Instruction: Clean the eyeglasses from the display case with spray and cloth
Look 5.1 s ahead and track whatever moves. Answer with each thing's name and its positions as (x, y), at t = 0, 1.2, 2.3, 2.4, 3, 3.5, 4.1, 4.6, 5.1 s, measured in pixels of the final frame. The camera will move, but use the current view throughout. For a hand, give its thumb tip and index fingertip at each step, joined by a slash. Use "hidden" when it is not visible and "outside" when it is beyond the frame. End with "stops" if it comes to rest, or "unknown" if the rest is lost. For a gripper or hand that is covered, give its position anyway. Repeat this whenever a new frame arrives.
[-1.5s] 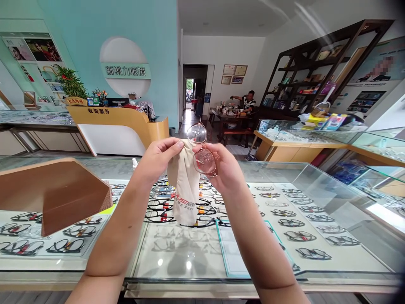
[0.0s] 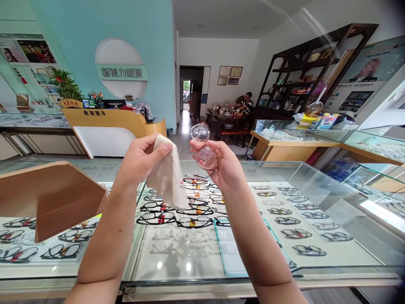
cream cleaning cloth: (167, 173) (180, 163) (186, 167) (188, 167) stops
left hand: (173, 144)/(169, 152) (178, 144)/(172, 142) (182, 143)/(175, 150) (184, 144)/(176, 151) (186, 147)/(179, 155) (188, 149)/(182, 157) (195, 149)/(184, 153) (203, 156)/(196, 159) (201, 148)/(186, 150)
right hand: (207, 140)/(198, 145) (203, 141)/(195, 147) (201, 141)/(194, 147) (202, 140)/(194, 146) (203, 138)/(194, 142) (198, 140)/(190, 144) (198, 139)/(189, 143) (202, 138)/(193, 142) (202, 137)/(192, 141)

